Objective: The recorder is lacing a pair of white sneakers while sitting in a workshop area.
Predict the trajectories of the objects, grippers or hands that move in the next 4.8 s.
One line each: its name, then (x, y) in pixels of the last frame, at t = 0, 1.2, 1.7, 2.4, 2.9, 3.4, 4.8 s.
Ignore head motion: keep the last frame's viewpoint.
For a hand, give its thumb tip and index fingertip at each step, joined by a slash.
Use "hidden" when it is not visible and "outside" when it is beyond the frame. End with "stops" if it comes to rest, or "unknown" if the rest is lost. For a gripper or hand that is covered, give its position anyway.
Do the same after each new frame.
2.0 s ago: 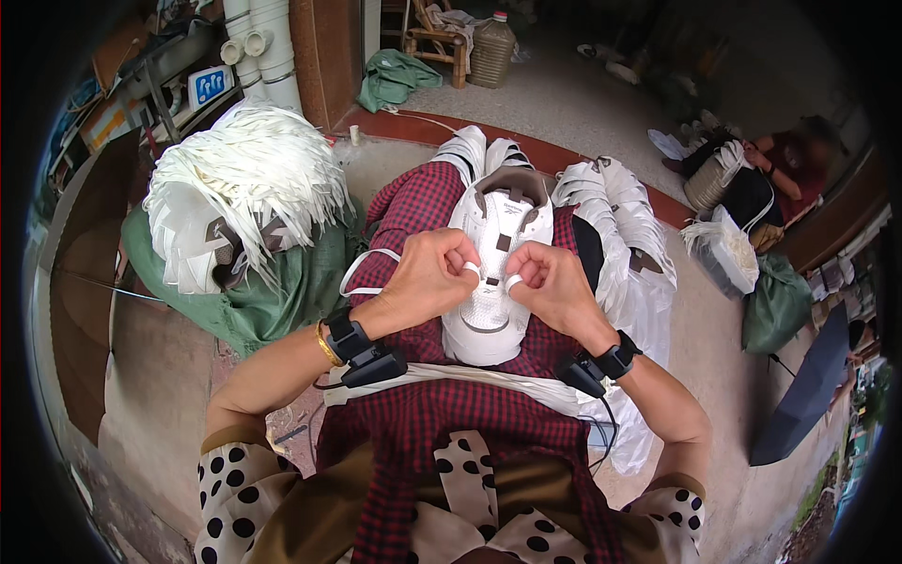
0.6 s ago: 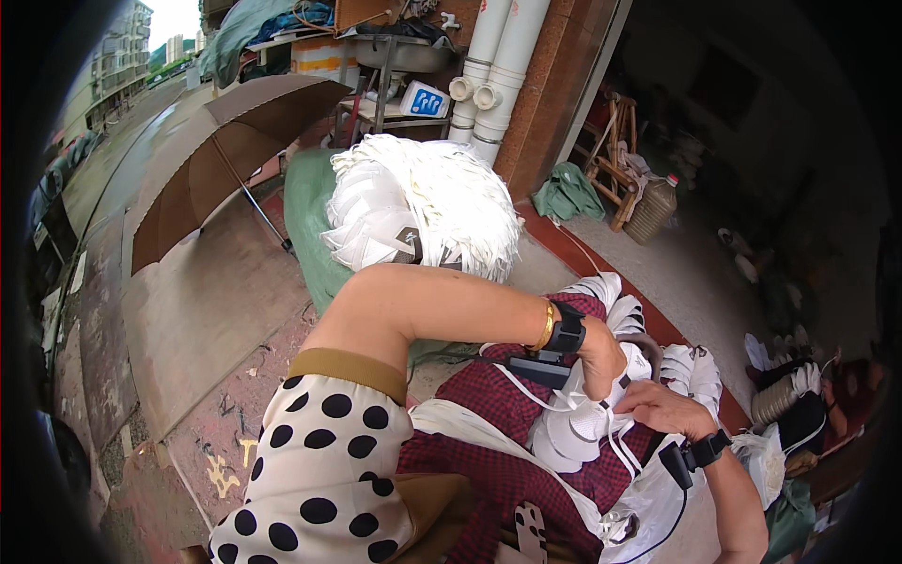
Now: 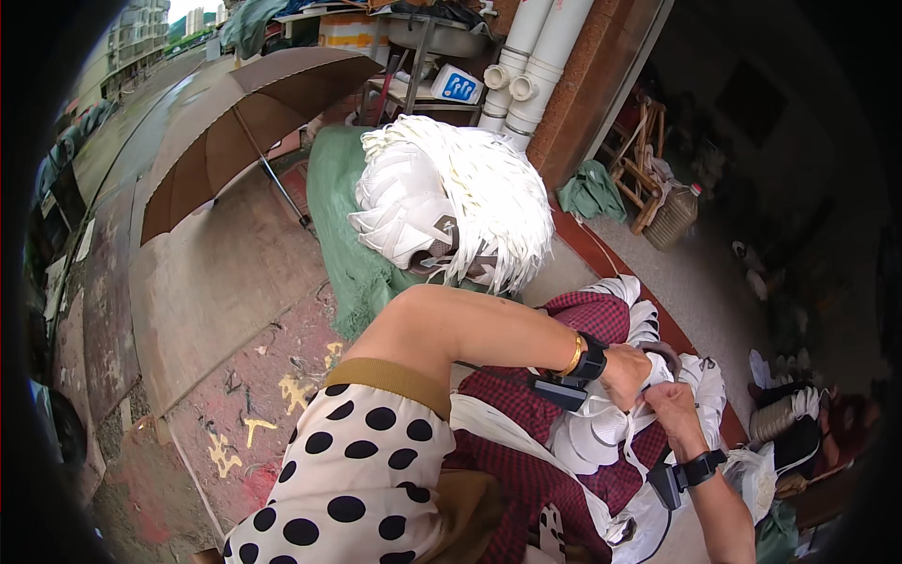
white sneaker: (602, 417) (615, 412) (608, 406) (610, 404) (611, 404) (628, 408) (639, 414)
white shoelace: (629, 420) (626, 423) (657, 356) (658, 354) (667, 359) (688, 317) (626, 395)
left hand: (619, 402)/(618, 385) (647, 388)/(643, 398) (783, 107)/(784, 111) (717, 31)/(731, 48) (758, 52)/(756, 59) (786, 120)/(778, 104) (593, 415)/(594, 404)
right hand: (643, 393)/(638, 404) (635, 404)/(652, 373) (589, 438)/(636, 387) (617, 443)/(624, 433) (639, 436)/(642, 424) (678, 334)/(664, 348) (665, 343)/(664, 358)

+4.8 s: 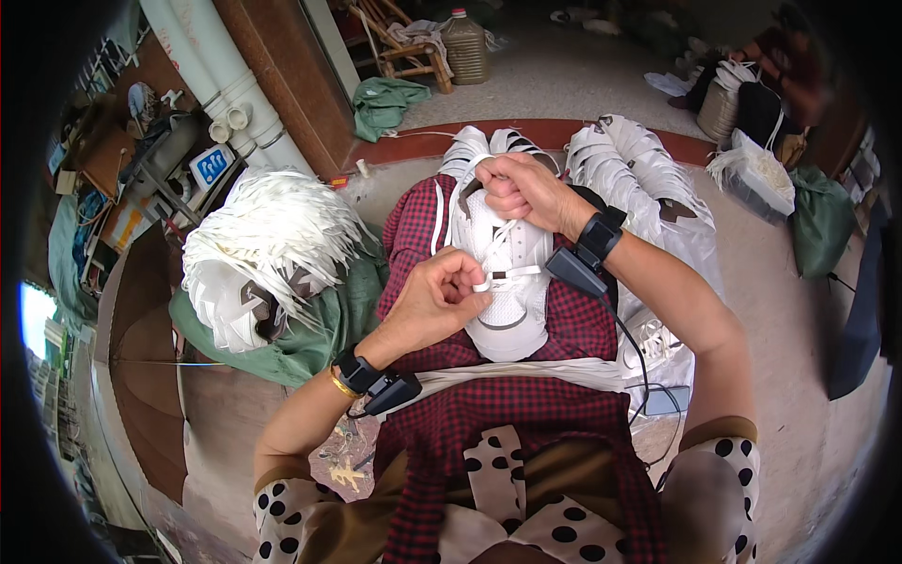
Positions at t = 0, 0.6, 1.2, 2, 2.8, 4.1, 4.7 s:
white sneaker: (503, 268) (498, 265) (501, 260) (500, 266) (485, 246) (502, 260) (504, 263)
white shoelace: (496, 251) (494, 249) (501, 192) (540, 206) (544, 189) (507, 275) (496, 263)
left hand: (486, 297)/(475, 290) (497, 335)/(502, 303) (485, 278)/(483, 263) (470, 272)/(471, 268) (524, 285)/(539, 258) (500, 279)/(499, 272) (419, 251)/(425, 237)
right hand: (485, 169)/(496, 184) (478, 170)/(494, 187) (458, 87)/(466, 115) (615, 38)/(608, 74) outside (529, 278)/(520, 255) (543, 245)/(542, 239)

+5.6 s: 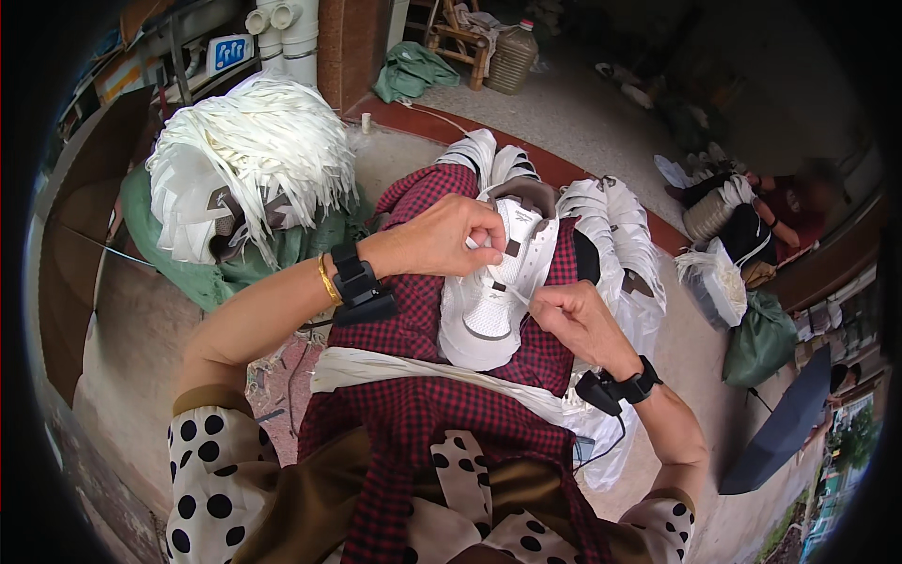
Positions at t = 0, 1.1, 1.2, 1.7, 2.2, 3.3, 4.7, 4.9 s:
left hand: (493, 262)/(495, 249) (342, 199)/(352, 190) (278, 168)/(285, 158) (174, 131)/(176, 126) (167, 149)/(174, 147) (456, 217)/(468, 209) (459, 261)/(467, 256) (462, 262)/(475, 252)
right hand: (535, 306)/(552, 315) (610, 298)/(611, 291) (660, 297)/(660, 291) (766, 427)/(761, 401) (752, 328)/(754, 317) (530, 269)/(535, 271) (530, 285)/(521, 265) (536, 286)/(520, 265)

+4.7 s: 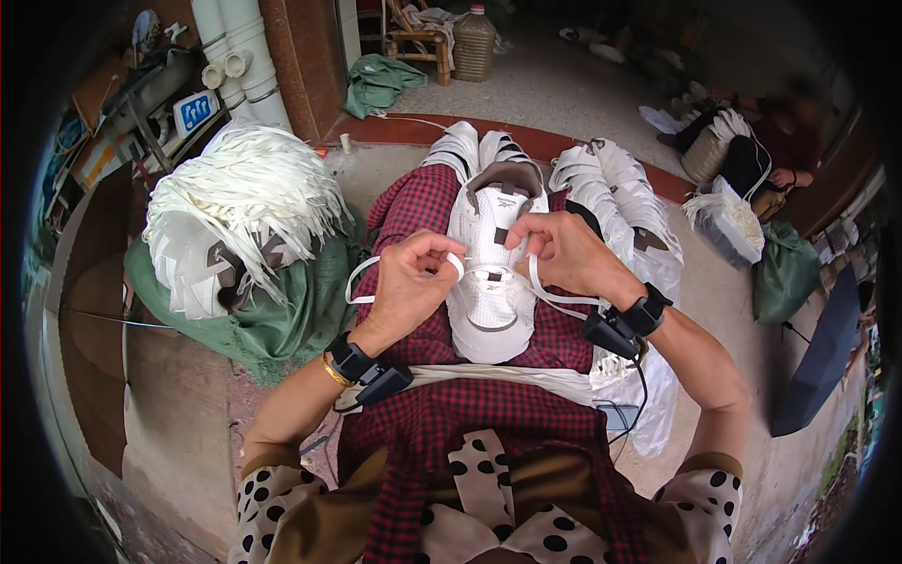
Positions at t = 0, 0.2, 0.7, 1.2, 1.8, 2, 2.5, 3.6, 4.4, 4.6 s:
white shoelace: (490, 271) (493, 272) (491, 270) (495, 269) (507, 268) (517, 271) (512, 272) (494, 255) (505, 262) (510, 263)
left hand: (455, 260)/(462, 253) (458, 261)/(469, 247) (444, 248)/(467, 245) (460, 254)/(452, 247) (505, 211)/(507, 220) (521, 232)/(519, 238) (511, 215)/(515, 234) (320, 173)/(322, 144) (455, 293)/(466, 285) (460, 289)/(468, 277)
right hand: (531, 268)/(517, 250) (538, 268)/(517, 250) (541, 265)/(529, 252) (525, 261)/(525, 257) (524, 197)/(505, 217) (521, 206)/(500, 210) (516, 239)/(509, 219) (662, 226)/(669, 212) (546, 258)/(551, 252) (554, 257)/(554, 249)

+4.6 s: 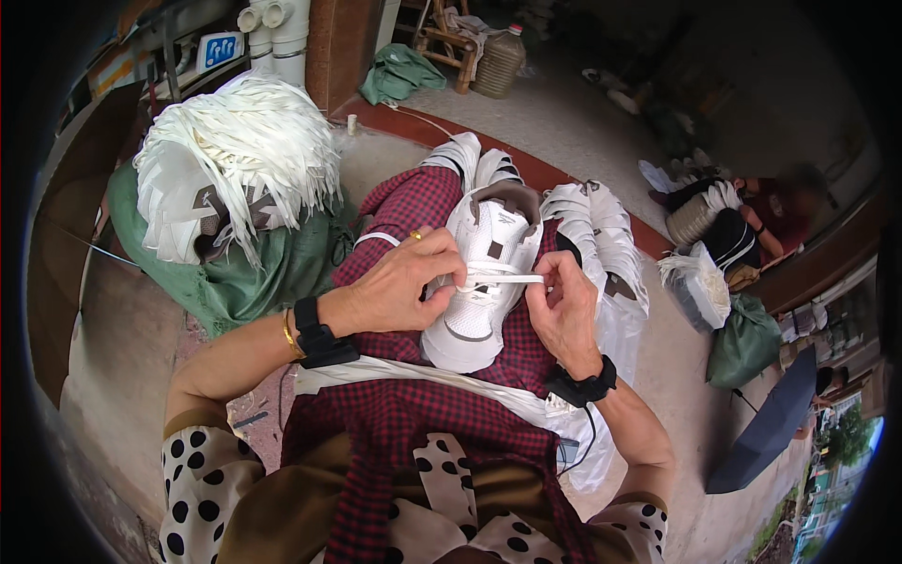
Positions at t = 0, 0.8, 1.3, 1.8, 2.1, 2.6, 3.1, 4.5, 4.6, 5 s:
white shoelace: (496, 278) (466, 258) (477, 276) (477, 280) (481, 280) (483, 276) (484, 269) (494, 265) (499, 268) (517, 272)
left hand: (442, 292)/(454, 282) (366, 193)/(351, 199) (448, 291)/(455, 278) (446, 275)/(459, 265) (460, 286)/(463, 271) (474, 284)/(463, 285) (475, 285)/(458, 270) (200, 123)/(213, 106) (162, 92)/(172, 77) (152, 81)/(157, 62)
right hand: (538, 282)/(541, 274) (521, 282)/(510, 254) (498, 267)/(511, 261) (496, 258)/(509, 263) (498, 261)/(506, 263) (498, 259)/(505, 260) (525, 261)/(528, 290) (700, 333)/(700, 329) (737, 338)/(737, 337) (769, 349)/(771, 342)

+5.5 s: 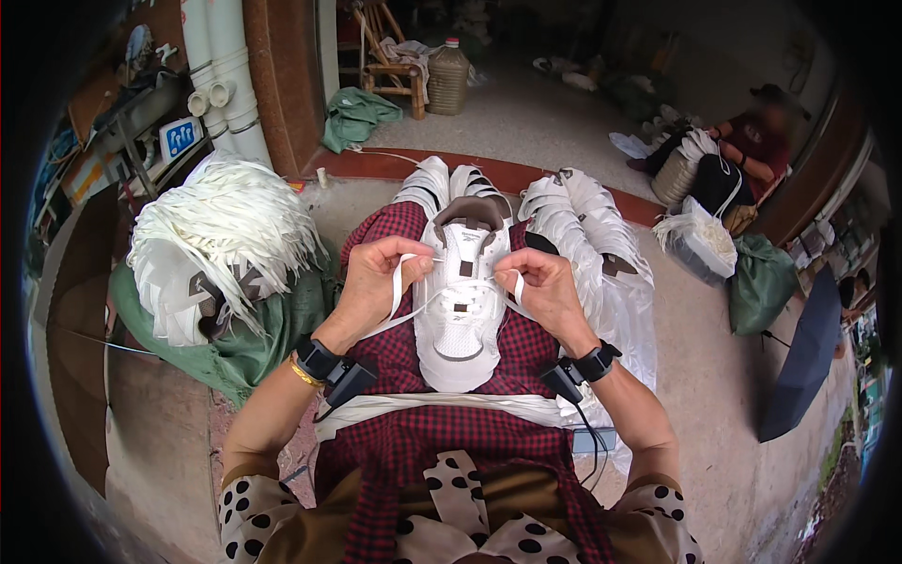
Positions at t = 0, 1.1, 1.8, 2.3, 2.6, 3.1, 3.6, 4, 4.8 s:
white shoelace: (462, 289) (461, 295) (423, 293) (466, 290) (464, 292) (465, 293) (467, 293) (466, 292) (479, 295)
left hand: (427, 259)/(431, 253) (430, 273)/(437, 258) (415, 274)/(423, 260) (499, 239)/(496, 234) (471, 249)/(468, 255) (444, 266)/(442, 266) (453, 277)/(450, 270) (443, 276)/(446, 275) (452, 284)/(454, 276)
right hand: (498, 273)/(498, 267) (500, 278)/(486, 266) (436, 265)/(452, 254) (510, 240)/(542, 231) (483, 239)/(496, 228) (460, 235)/(459, 223) (459, 232)/(456, 225) (461, 235)/(458, 225) (471, 236)/(466, 226)

